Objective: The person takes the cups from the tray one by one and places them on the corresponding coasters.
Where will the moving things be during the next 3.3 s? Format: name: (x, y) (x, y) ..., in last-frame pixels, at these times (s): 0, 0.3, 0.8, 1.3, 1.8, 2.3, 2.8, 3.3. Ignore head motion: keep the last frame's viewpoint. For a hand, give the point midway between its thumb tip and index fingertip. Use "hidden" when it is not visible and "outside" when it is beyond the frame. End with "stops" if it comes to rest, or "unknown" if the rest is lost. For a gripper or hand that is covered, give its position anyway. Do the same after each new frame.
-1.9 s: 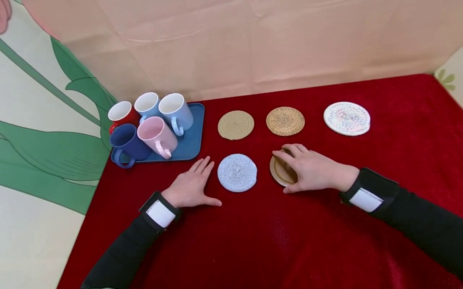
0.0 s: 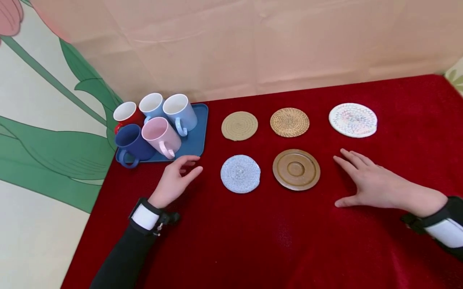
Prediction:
pink mug: (162, 136) (162, 136) (162, 136) (161, 135) (161, 136) (161, 136) (151, 127) hidden
left hand: (211, 163) (184, 155) (171, 150) (180, 145) (178, 146) (178, 145) (170, 141) unknown

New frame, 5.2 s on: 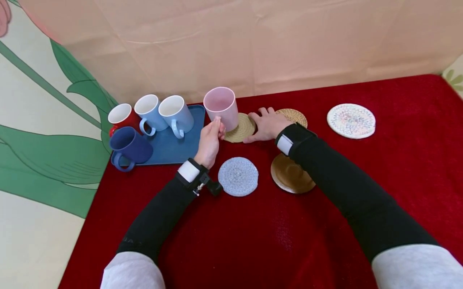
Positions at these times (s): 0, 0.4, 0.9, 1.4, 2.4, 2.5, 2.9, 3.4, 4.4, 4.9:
pink mug: (221, 109) (229, 113) (233, 115) stops
left hand: (233, 123) (243, 127) (247, 128) (250, 128) (251, 127) (251, 127) (240, 128) (181, 123) (186, 121) (192, 121)

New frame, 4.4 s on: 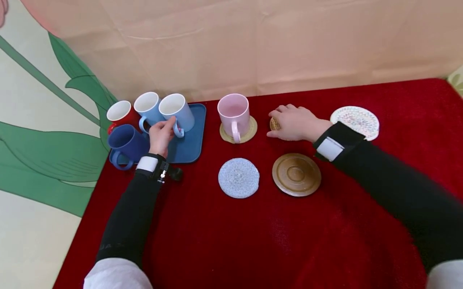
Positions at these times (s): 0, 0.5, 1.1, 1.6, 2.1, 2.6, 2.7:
large light blue mug: (176, 113) (176, 113) (175, 114) (173, 111) (179, 97) (190, 72) hidden
left hand: (187, 120) (192, 121) (190, 123) (189, 123) (193, 114) (205, 92) unknown
right hand: (282, 125) (292, 125) (304, 127) (309, 125) stops

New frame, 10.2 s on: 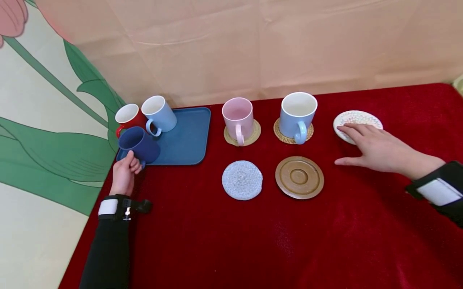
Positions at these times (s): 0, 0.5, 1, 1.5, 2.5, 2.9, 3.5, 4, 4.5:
dark blue mug: (140, 145) (140, 144) (149, 131) (164, 126) (234, 88) (300, 76) (361, 78) (365, 101) (366, 108)
left hand: (142, 158) (144, 157) (153, 148) (169, 145) (244, 124) (312, 109) (379, 106) (384, 121) (383, 128)
right hand: (350, 146) (353, 145) (361, 136) (387, 128) stops

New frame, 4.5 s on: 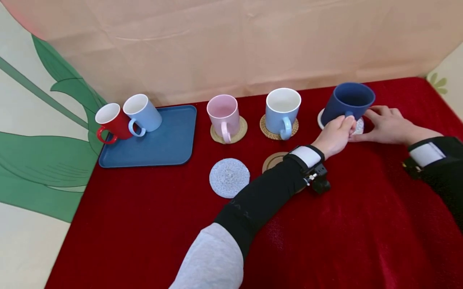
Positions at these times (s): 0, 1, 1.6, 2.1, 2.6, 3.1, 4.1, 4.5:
left hand: (365, 123) (376, 124) (381, 124) (379, 127) (384, 126) (386, 126) (386, 125) (364, 126)

